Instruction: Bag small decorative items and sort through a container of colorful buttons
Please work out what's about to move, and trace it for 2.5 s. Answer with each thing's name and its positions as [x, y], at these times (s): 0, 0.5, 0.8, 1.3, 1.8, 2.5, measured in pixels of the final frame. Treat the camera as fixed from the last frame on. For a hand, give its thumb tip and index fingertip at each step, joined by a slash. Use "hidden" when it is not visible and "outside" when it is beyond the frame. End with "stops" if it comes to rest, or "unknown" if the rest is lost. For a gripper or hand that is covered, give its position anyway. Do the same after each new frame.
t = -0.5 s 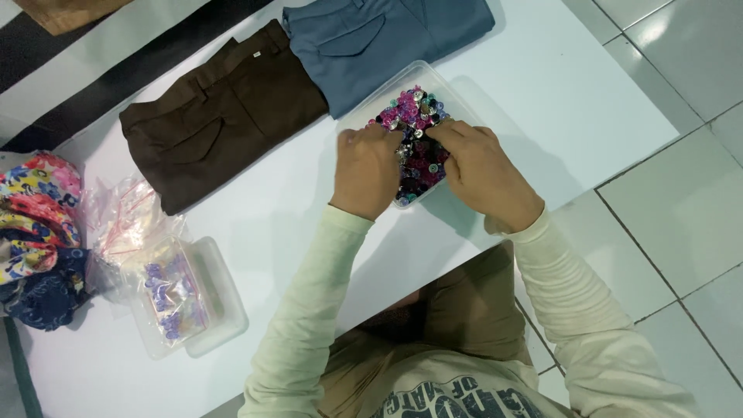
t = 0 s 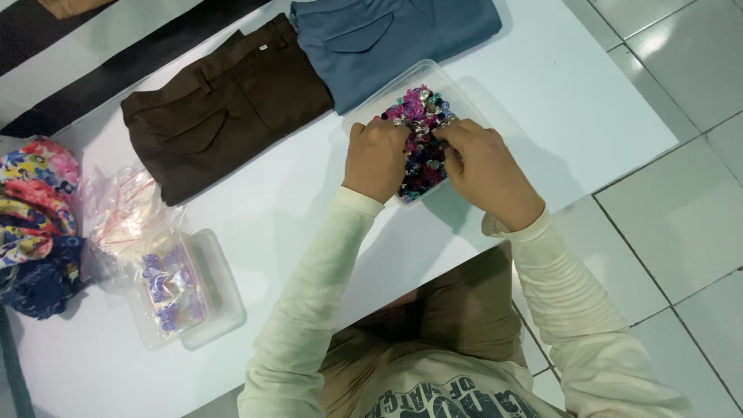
left hand: [391, 151]/[399, 148] [372, 159]/[382, 142] [403, 148]/[405, 121] [414, 129]/[413, 114] [394, 144]/[400, 131] [397, 139]/[404, 126]
right hand: [446, 150]/[430, 135] [428, 143]/[421, 140] [423, 132]/[412, 127] [426, 125]/[411, 117] [428, 121]/[410, 117] [432, 116]/[419, 121]

